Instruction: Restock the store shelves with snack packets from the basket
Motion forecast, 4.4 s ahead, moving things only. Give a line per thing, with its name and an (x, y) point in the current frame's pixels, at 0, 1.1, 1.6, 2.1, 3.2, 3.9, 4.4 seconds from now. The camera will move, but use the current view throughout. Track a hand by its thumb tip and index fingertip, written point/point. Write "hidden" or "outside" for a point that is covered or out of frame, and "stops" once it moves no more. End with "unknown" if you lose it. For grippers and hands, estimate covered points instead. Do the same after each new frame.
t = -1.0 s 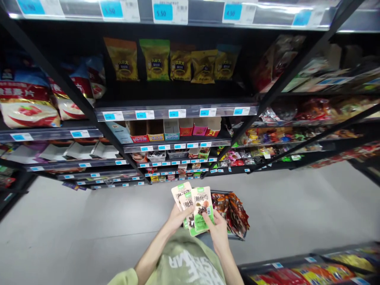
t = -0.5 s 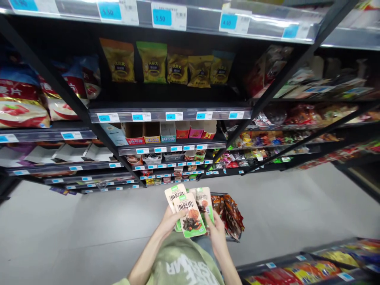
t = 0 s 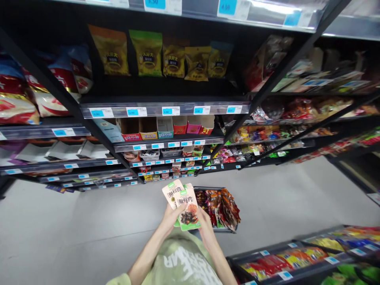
stack of green and cream snack packets: (184, 204) (187, 206) (187, 209) (198, 205) (192, 218) (191, 211) (192, 214)
left hand: (186, 202)/(185, 195) (186, 217)/(186, 206) (182, 214)/(185, 198) (188, 224)/(191, 198) (183, 220)/(184, 212) (180, 210)/(182, 203) (187, 212)/(185, 208)

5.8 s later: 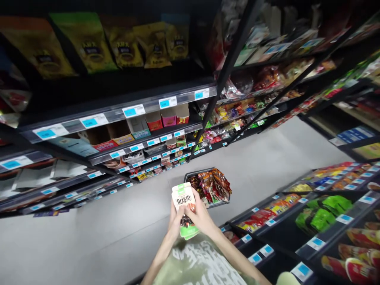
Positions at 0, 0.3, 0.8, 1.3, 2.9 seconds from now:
stack of green and cream snack packets: (185, 207) (195, 196) (213, 180) (223, 180) (183, 138)
left hand: (187, 205)/(182, 195) (199, 196)/(189, 190) (222, 181)/(210, 178) (223, 190)/(220, 179) (179, 145)/(179, 145)
right hand: (185, 207)/(187, 190) (213, 187)/(204, 176) (241, 170)/(224, 168) (224, 194)/(217, 178) (187, 141)/(185, 138)

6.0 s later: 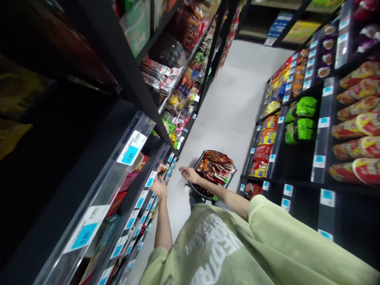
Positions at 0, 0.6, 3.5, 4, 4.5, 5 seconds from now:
stack of green and cream snack packets: (161, 171) (167, 166) (176, 160) hidden hidden hidden
small bunch of green and cream snack packets: hidden hidden (245, 197) (255, 195) (277, 213) (276, 215)
right hand: (184, 175)/(179, 171) (235, 203)/(235, 205) (248, 192)/(248, 193) (262, 196)/(253, 184) (284, 206)/(265, 197) (277, 207)/(267, 196)

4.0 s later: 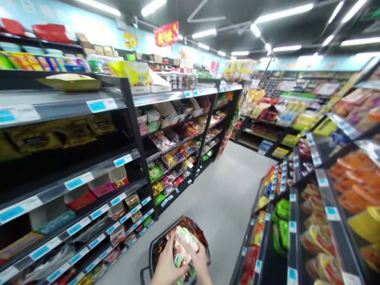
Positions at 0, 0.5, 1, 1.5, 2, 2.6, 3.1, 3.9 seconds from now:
small bunch of green and cream snack packets: (185, 249) (185, 260) (187, 269) (203, 266) (189, 270) (200, 269) (182, 273) (198, 273)
green and cream snack packet: hidden (169, 252) (171, 261) (172, 258) (173, 267) (170, 266) (168, 273) (165, 284)
left hand: (183, 269)/(177, 232) (169, 253)/(177, 249) (180, 267)/(180, 254) (171, 259)/(169, 249) (180, 260)/(182, 251) (169, 251)/(173, 248) (189, 278)/(182, 255) (172, 278)/(169, 272)
right hand: (185, 245)/(188, 238) (189, 250)/(186, 245) (189, 257)/(192, 252) (204, 250)/(203, 247) (184, 256)/(188, 247) (196, 255)/(196, 247) unknown

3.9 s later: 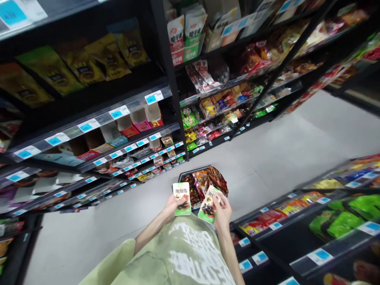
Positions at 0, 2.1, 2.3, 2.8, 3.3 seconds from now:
small bunch of green and cream snack packets: (210, 204) (170, 178) (172, 177) (174, 156) (166, 138)
left hand: (187, 198)/(187, 194) (167, 147)/(169, 143) (167, 145)/(168, 139) (168, 145)/(168, 141) (167, 147)/(167, 146)
right hand: (212, 196)/(216, 193) (172, 182)/(171, 177) (174, 180)/(174, 175) (174, 157)/(173, 153) (165, 140)/(163, 139)

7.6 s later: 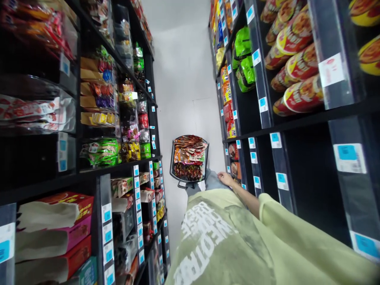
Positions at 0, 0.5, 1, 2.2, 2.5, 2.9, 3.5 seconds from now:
green and cream snack packet: hidden hidden hidden hidden (202, 211) (194, 248) outside
green and cream snack packet: hidden hidden hidden (203, 172) (206, 181) (203, 228) outside
right hand: (219, 178)/(216, 176) (205, 161)/(205, 159) (202, 162)/(202, 162) (206, 173)/(206, 174) (206, 177)/(208, 178) (193, 222)/(192, 212) outside

